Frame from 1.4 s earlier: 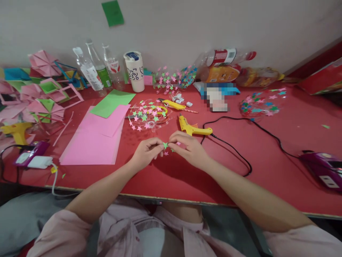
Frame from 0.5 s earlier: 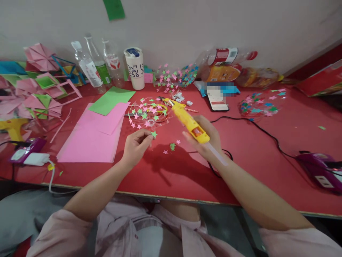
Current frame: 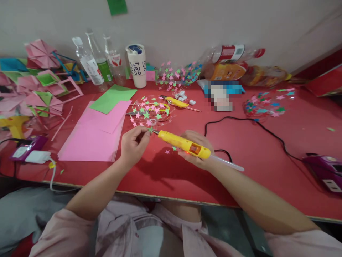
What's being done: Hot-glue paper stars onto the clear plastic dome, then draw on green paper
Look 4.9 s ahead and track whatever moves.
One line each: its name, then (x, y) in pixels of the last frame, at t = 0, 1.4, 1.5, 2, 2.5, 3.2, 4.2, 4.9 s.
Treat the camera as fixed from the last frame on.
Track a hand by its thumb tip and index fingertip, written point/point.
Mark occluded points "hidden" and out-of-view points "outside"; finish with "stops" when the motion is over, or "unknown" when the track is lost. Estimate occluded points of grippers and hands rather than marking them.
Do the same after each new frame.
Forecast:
yellow hot glue gun: (184, 145) (183, 144) (183, 144) (188, 140) (170, 122) (166, 128) (188, 141) (185, 142)
green paper star: (151, 131) (151, 131) (151, 131) (151, 130) (183, 160) (179, 164) (154, 130) (153, 128)
left hand: (147, 133)/(148, 138) (148, 133)/(148, 139) (148, 133)/(149, 139) (148, 133)/(150, 137) (179, 158)/(179, 165) (174, 162)/(174, 168) (152, 132)/(153, 136) (150, 132)/(151, 136)

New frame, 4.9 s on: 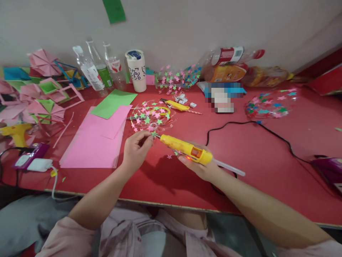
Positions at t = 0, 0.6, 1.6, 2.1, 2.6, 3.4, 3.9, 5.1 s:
yellow hot glue gun: (186, 148) (186, 149) (186, 149) (186, 149) (185, 149) (186, 149) (193, 147) (164, 175)
green paper star: (154, 133) (154, 134) (154, 133) (153, 133) (153, 134) (153, 134) (143, 129) (156, 138)
left hand: (151, 138)/(152, 142) (151, 138)/(152, 143) (150, 138)/(152, 142) (150, 137)/(152, 143) (150, 137)/(152, 143) (150, 137)/(152, 142) (140, 132)/(143, 136) (153, 140)/(153, 144)
right hand: (176, 155)/(179, 156) (176, 155)/(179, 154) (175, 155)/(178, 155) (175, 155)/(177, 154) (176, 155)/(178, 155) (175, 156)/(178, 156) (182, 152)/(185, 149) (171, 141)/(166, 141)

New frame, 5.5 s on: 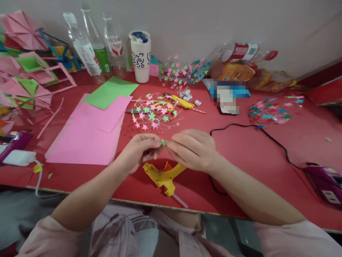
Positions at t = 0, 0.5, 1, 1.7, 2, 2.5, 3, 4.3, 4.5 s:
green paper star: (164, 143) (164, 135) (164, 136) (164, 134) (164, 134) (163, 132) (163, 131) hidden hidden
left hand: (161, 142)/(159, 150) (156, 136)/(161, 130) (156, 133)/(161, 131) (159, 135)/(162, 134) (159, 134)/(162, 134) (158, 133)/(161, 135) (158, 131)/(160, 134) (159, 127)/(160, 132) (159, 128)/(160, 133)
right hand: (169, 147)/(167, 150) (167, 135)/(169, 135) (167, 134)/(168, 137) (168, 133)/(165, 134) stops

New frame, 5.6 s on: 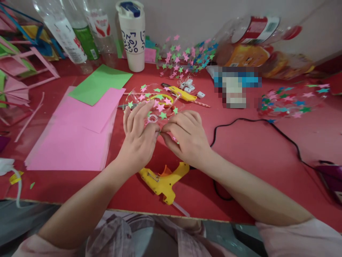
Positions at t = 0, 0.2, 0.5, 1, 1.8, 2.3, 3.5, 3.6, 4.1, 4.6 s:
yellow hot glue gun: (163, 182) (163, 182) (163, 182) (163, 182) (163, 182) (163, 182) (163, 182) (163, 182) (159, 183) (167, 172)
pink paper star: hidden hidden hidden hidden hidden hidden (173, 151) (171, 152) (138, 130) (123, 117)
left hand: (153, 131)/(158, 135) (154, 130)/(158, 135) (155, 128)/(159, 123) (158, 134)/(163, 125) (157, 144)/(155, 151) (164, 154)/(156, 163) (172, 156)/(172, 162) (170, 155)/(170, 162) (134, 133)/(138, 142) (122, 122)/(126, 134)
right hand: (164, 132)/(162, 133) (164, 131)/(162, 134) (164, 130)/(162, 132) (175, 124)/(167, 122) (178, 141)/(180, 140) (174, 140)/(176, 142) (177, 157)/(175, 161) (178, 159)/(174, 160) (175, 179)/(162, 171) (178, 166)/(167, 159)

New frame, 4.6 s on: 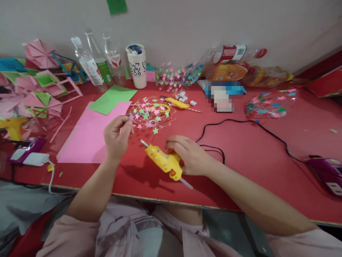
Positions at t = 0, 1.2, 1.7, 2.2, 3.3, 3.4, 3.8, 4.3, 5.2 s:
yellow hot glue gun: (165, 161) (181, 148) (180, 148) (180, 149) (179, 149) (180, 148) (185, 141) (169, 138) (165, 127)
pink paper star: (131, 118) (149, 129) (150, 128) (149, 129) (150, 129) (150, 129) (150, 130) (183, 171) (176, 160)
left hand: (130, 122)/(133, 130) (147, 131)/(148, 139) (147, 131)/(148, 139) (147, 131)/(148, 139) (147, 132)/(148, 140) (146, 132)/(148, 139) (148, 132)/(150, 139) (180, 170)/(180, 175) (172, 159)/(172, 164)
right hand: (172, 156)/(164, 151) (170, 153)/(178, 151) (170, 152)/(178, 151) (170, 154)/(180, 152) (170, 154)/(182, 153) (170, 153)/(181, 153) (175, 147)/(177, 145) (176, 150)/(168, 139) (195, 133)/(197, 148)

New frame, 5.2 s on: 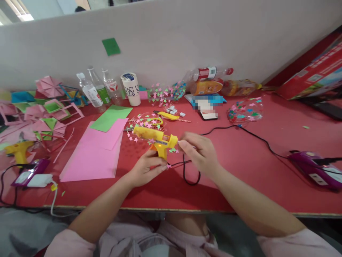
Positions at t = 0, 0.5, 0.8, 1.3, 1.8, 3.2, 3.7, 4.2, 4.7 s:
yellow hot glue gun: (157, 138) (157, 140) (159, 141) (168, 145) (173, 150) stops
pink paper star: (169, 166) (169, 169) (171, 169) (173, 176) (141, 137) stops
left hand: (165, 166)/(167, 171) (167, 169)/(168, 173) (168, 169)/(170, 172) (171, 175)/(171, 181) (139, 140)/(142, 144) (140, 142)/(142, 148) stops
right hand: (179, 140)/(184, 153) (180, 140)/(186, 154) (188, 129)/(184, 153) (164, 156)/(156, 153) (163, 156)/(164, 154) (162, 155)/(164, 155) (162, 155)/(167, 156) (162, 155)/(166, 155) (162, 155)/(168, 157)

